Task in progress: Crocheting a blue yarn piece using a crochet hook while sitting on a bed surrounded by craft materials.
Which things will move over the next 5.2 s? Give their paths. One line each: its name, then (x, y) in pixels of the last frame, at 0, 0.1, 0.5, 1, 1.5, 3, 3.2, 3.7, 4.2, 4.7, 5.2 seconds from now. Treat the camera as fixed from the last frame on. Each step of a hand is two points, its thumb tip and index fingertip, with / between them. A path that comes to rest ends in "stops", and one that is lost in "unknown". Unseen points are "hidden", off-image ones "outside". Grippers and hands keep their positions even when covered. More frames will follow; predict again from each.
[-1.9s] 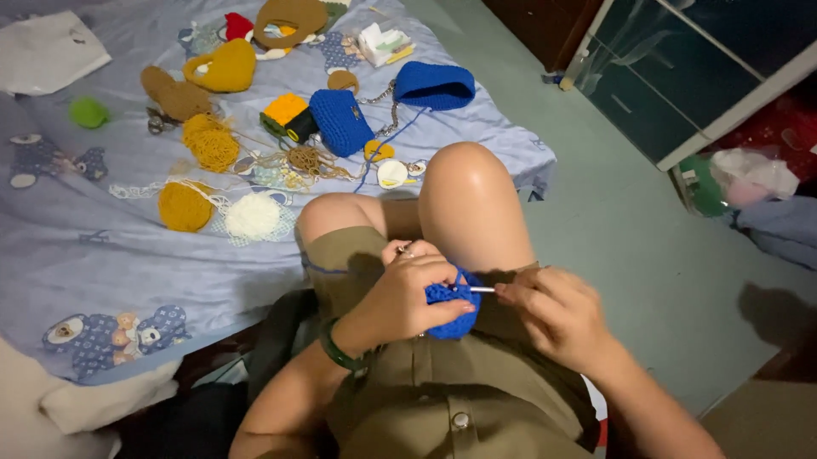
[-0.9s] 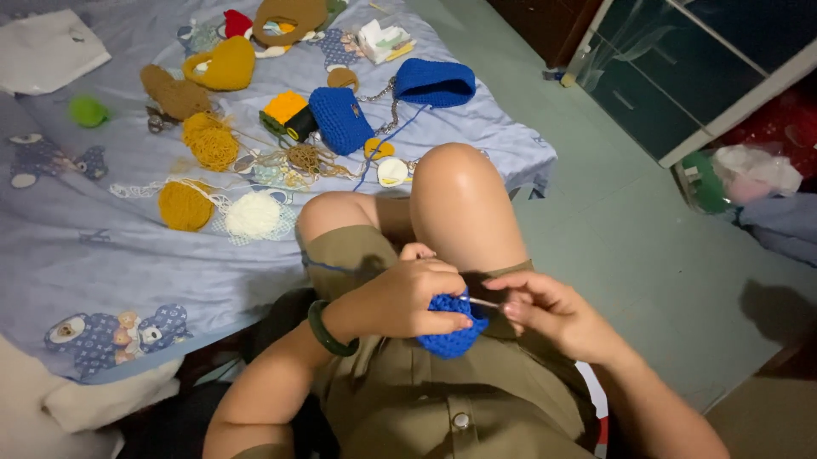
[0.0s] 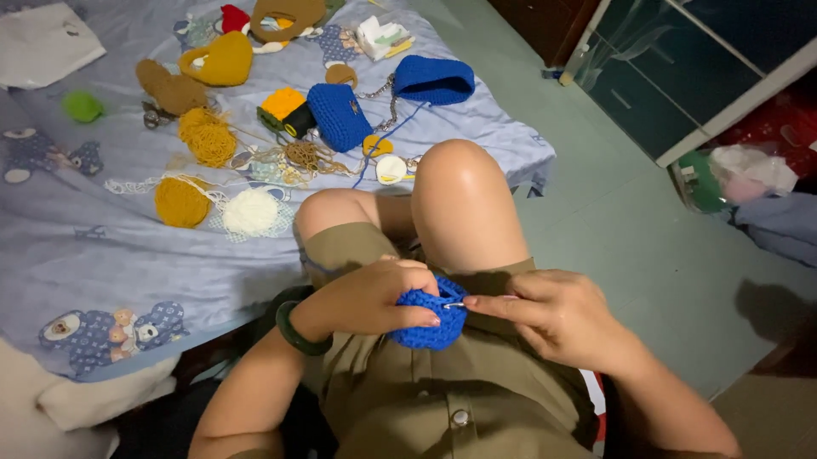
blue crochet piece in progress: (430, 316) (432, 307) (423, 230) (431, 291) (441, 303) (433, 313) (426, 324) (450, 330) (440, 328) (426, 282) (422, 248)
pink-handled crochet hook: (495, 302) (498, 297) (483, 261) (500, 300) (486, 299) (500, 293) (505, 301) (487, 305) (486, 305) (488, 290) (476, 277)
left hand: (441, 321)/(426, 306) (442, 316)/(425, 304) (465, 277)/(447, 264) (439, 316)/(439, 309) (441, 313)/(443, 306) (443, 313)/(436, 298) (437, 322)/(437, 307) (457, 319)/(439, 308) (439, 323)/(435, 312) (433, 303)/(421, 290) (456, 289)/(438, 274)
right hand: (509, 302)/(472, 301) (503, 301)/(472, 298) (487, 275)/(471, 268) (513, 303)/(467, 294) (494, 300)/(465, 284) (508, 297)/(492, 298) (512, 304)/(500, 308) (492, 306)/(466, 292) (486, 310)/(467, 296) (493, 296)/(464, 291) (473, 282)/(469, 265)

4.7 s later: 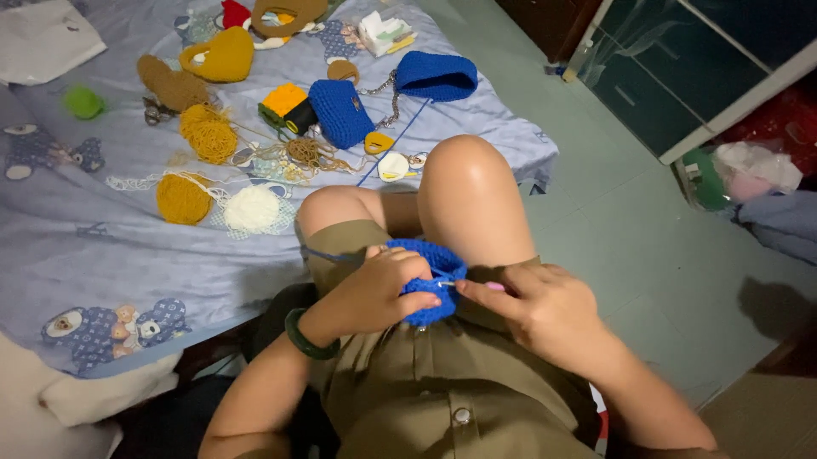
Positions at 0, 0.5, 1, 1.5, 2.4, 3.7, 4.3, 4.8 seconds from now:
blue crochet piece in progress: (429, 279) (425, 244) (447, 296) (439, 314) (454, 293) (447, 326) (434, 308) (430, 302)
pink-handled crochet hook: (492, 287) (479, 274) (509, 307) (482, 298) (481, 281) (492, 289) (467, 242) (467, 240)
left hand: (436, 300)/(424, 287) (460, 286)/(441, 271) (449, 322)/(439, 313) (447, 316)/(436, 306) (459, 276)/(453, 243) (457, 316)/(424, 312) (437, 264)/(418, 286) (430, 260)/(413, 281)
right hand: (497, 293)/(468, 288) (476, 280)/(473, 262) (520, 305)/(505, 309) (480, 303)/(463, 285) (482, 288)/(470, 262) (488, 288)/(485, 290) (472, 260)/(460, 250) (444, 267)/(441, 280)

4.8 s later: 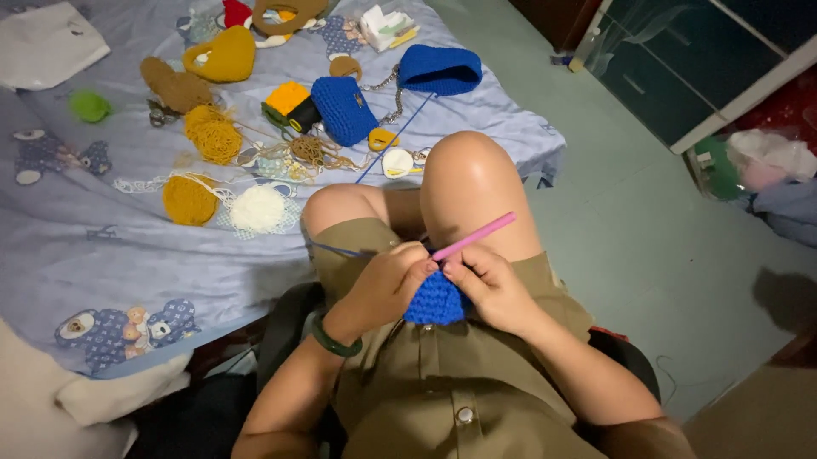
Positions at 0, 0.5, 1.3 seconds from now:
blue crochet piece in progress: (435, 300) (434, 294) (327, 219)
pink-handled crochet hook: (472, 237) (469, 235) (255, 152)
left hand: (435, 258)/(418, 279) (434, 261)/(416, 278) (249, 183)/(275, 208)
right hand: (449, 264)/(447, 277) (439, 265)/(445, 283) (417, 283)/(400, 269)

